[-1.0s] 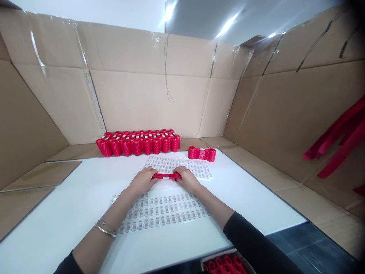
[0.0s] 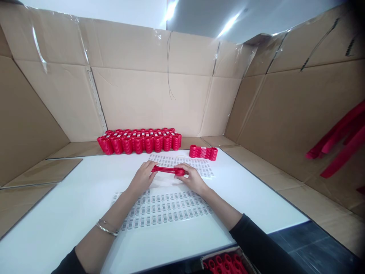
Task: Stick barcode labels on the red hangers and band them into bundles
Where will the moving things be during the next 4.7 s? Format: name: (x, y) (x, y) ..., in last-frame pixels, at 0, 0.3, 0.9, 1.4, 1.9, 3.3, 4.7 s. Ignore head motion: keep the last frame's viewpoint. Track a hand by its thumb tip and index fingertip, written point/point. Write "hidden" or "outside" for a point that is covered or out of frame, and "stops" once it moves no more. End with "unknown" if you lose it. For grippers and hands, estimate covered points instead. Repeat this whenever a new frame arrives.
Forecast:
small stack of red hangers: (169, 170) (169, 169) (166, 176) (166, 177) (166, 173) (204, 147) hidden
left hand: (157, 170)/(159, 166) (159, 172)/(160, 167) (164, 178)/(165, 175) (165, 180)/(166, 177) (166, 178)/(164, 178) (196, 139)/(195, 142) (195, 139)/(195, 143)
right hand: (175, 176)/(173, 168) (178, 172)/(177, 167) (171, 175)/(169, 174) (172, 178)/(171, 168) (174, 175)/(170, 171) (209, 149)/(207, 148) (206, 151)/(206, 147)

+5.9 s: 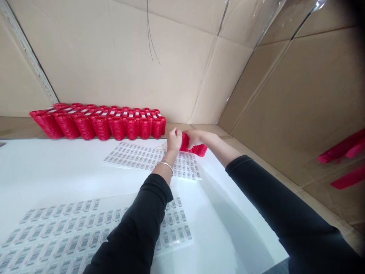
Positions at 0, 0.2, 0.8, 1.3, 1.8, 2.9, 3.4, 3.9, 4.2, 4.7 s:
thin rubber band: hidden hidden hidden hidden hidden (200, 147) (204, 147) (205, 147) (204, 147) (204, 141)
right hand: (191, 149)/(185, 141) (193, 150)/(187, 142) (175, 125)/(170, 124) unknown

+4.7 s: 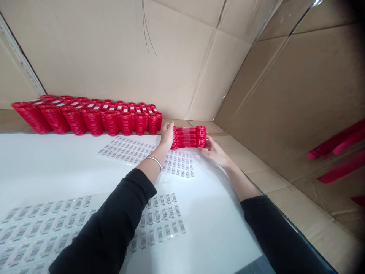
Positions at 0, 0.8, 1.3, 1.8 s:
stack of labeled red hangers: (187, 137) (174, 130) (146, 139) (147, 143)
thin rubber band: (200, 137) (191, 130) (163, 146) (162, 151)
left hand: (173, 121)/(174, 127) (156, 117)/(150, 108) (119, 117)/(121, 111) (119, 121)/(124, 117)
right hand: (197, 149)/(198, 135) (191, 136)/(190, 129) (171, 132)/(166, 130) (170, 138)/(165, 134)

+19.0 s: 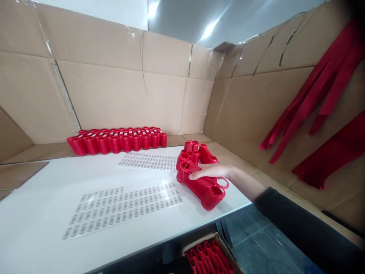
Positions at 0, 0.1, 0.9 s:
bundle of unlabeled red hangers: (201, 186) (198, 178) (194, 169)
right hand: (190, 176)/(188, 178) (189, 174)/(190, 174) (194, 170)/(193, 169)

